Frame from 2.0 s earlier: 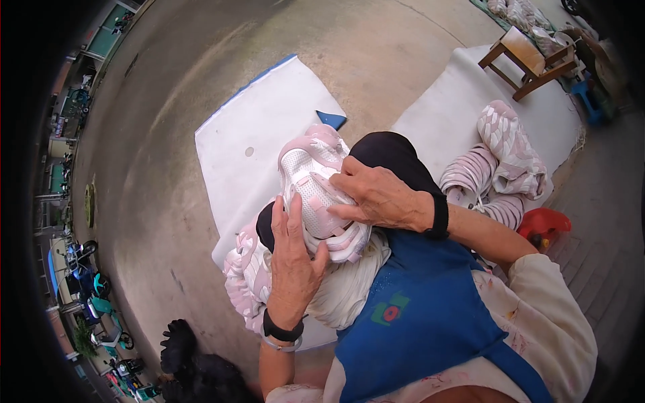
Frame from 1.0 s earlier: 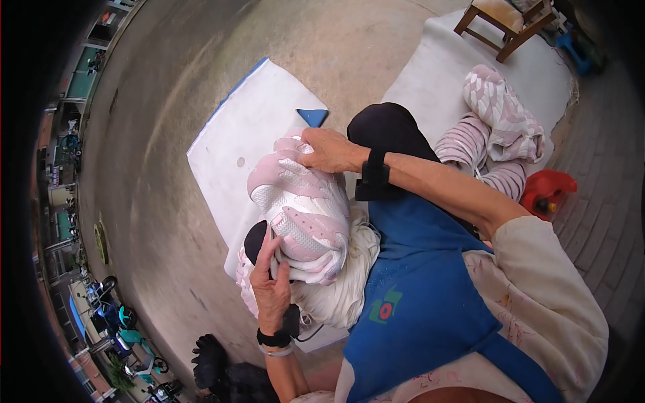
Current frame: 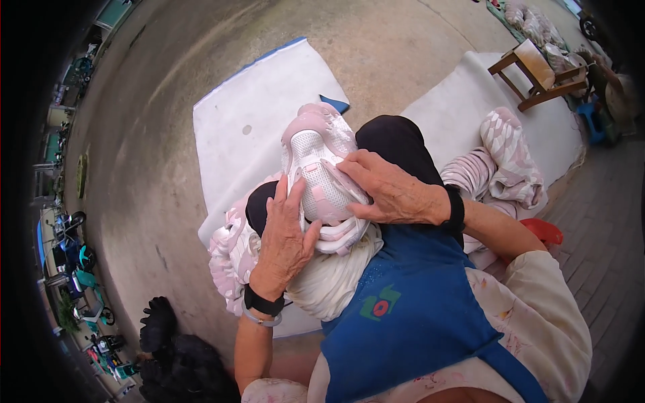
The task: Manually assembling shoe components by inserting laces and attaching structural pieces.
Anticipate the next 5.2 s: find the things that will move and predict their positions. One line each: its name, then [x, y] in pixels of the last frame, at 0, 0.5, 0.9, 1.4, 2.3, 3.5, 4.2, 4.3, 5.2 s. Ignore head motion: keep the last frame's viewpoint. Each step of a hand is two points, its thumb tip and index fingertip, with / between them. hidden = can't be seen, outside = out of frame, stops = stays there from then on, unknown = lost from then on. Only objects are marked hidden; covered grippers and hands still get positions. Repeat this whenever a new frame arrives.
bundle of white shoelaces: [331, 279] [331, 279] [331, 279] [331, 279] [331, 279] [331, 279] [331, 279] [331, 279] [345, 273]
left hand: [315, 226]/[303, 181] [329, 228]/[319, 177] [321, 230]/[307, 185] [309, 207]/[302, 189] [306, 212]/[294, 175] [333, 233]/[317, 189] [298, 267]/[287, 251] [316, 279]/[295, 258] [346, 294]/[331, 279]
right hand: [353, 208]/[343, 167] [353, 189]/[343, 167] [348, 180]/[335, 158] [343, 182]/[332, 157] [352, 208]/[322, 183] [359, 216]/[341, 177] [401, 249]/[389, 234] [391, 253]/[372, 226] [382, 287]/[366, 266]

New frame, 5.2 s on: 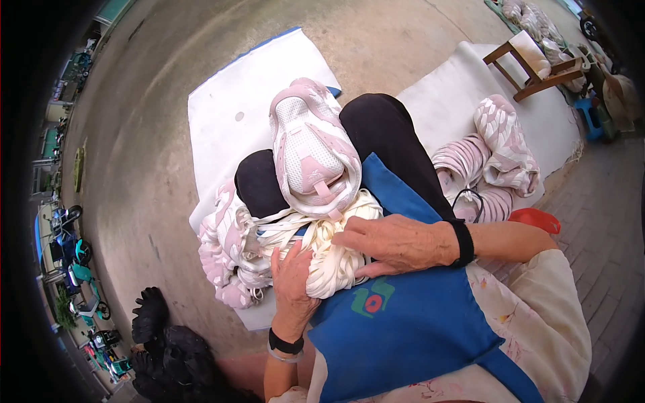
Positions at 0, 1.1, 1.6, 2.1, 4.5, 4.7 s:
bundle of white shoelaces: [328, 250] [230, 291] [191, 358] [395, 214] [351, 234] [366, 237]
left hand: [330, 275]/[314, 258] [232, 321]/[224, 280] [232, 332]/[200, 301] [423, 233]/[398, 203] [415, 228]/[419, 180] [425, 209]/[415, 146]
right hand: [367, 266]/[349, 241] [330, 277]/[292, 206] [403, 131]/[395, 126] [469, 139]/[462, 142] unknown

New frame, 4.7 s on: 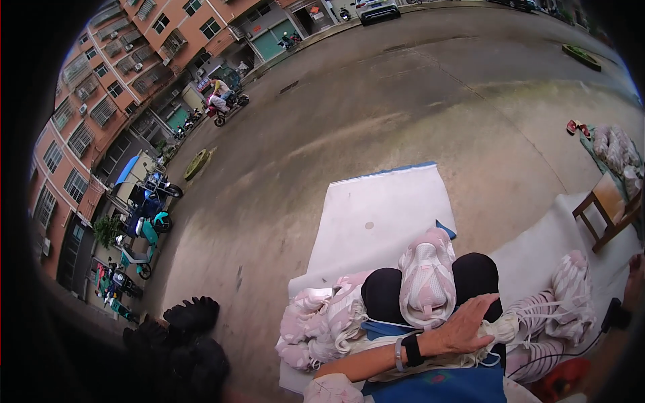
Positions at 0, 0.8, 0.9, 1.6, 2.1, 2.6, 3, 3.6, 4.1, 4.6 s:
single white shoelace: hidden [450, 312] [462, 303] [462, 271] [402, 298] [379, 297] [406, 280] [384, 288] [407, 286] [411, 305]
left hand: [487, 338]/[496, 295] [413, 265]/[422, 277] [393, 254]/[404, 266] [335, 253]/[343, 255] [383, 290]/[375, 265] [430, 308]/[431, 279] [383, 288]/[392, 294] [381, 289]/[389, 292] [394, 291]/[400, 292] [406, 301]/[416, 303]

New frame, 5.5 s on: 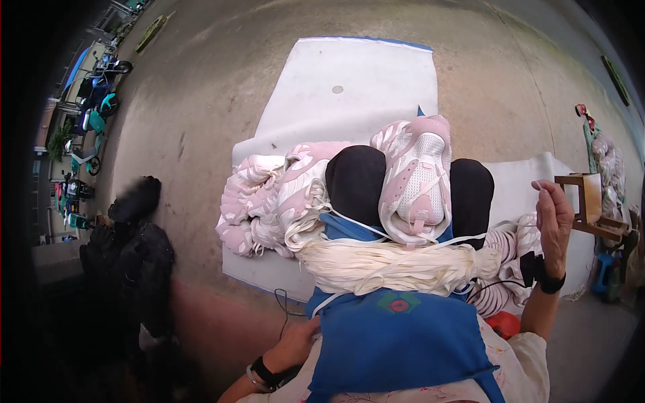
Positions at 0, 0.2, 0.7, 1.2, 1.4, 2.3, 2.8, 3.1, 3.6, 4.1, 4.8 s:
single white shoelace: [338, 295] [334, 300] [318, 304] [345, 285] [349, 275] [364, 209] [363, 211] [455, 249] [453, 251] [429, 267] [427, 272]
left hand: [320, 336]/[325, 325] [325, 344]/[332, 329] [259, 258]/[265, 255] [191, 187]/[198, 174] [241, 173]/[253, 162] unknown
right hand: [547, 194]/[539, 185] [457, 209]/[452, 202] [424, 245]/[435, 239] [420, 305]/[424, 299] [447, 253]/[446, 245] [432, 227]/[440, 211] [431, 225]/[438, 207] [481, 200]/[477, 195] [448, 171]/[443, 167] [435, 175]/[440, 175] [433, 181]/[439, 176]

